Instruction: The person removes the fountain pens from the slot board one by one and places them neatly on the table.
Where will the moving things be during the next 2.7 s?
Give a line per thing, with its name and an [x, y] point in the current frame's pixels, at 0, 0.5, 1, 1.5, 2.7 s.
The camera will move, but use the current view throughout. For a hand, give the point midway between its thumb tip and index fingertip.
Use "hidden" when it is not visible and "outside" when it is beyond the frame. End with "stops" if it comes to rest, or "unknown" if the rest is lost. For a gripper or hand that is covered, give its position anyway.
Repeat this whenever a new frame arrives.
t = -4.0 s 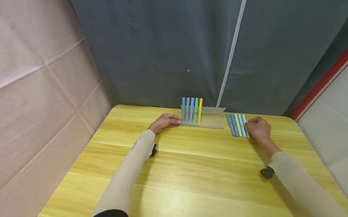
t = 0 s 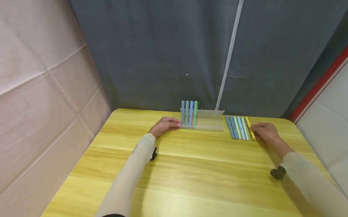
right hand: [253, 128] [252, 129] [252, 130] [252, 129] [203, 117]

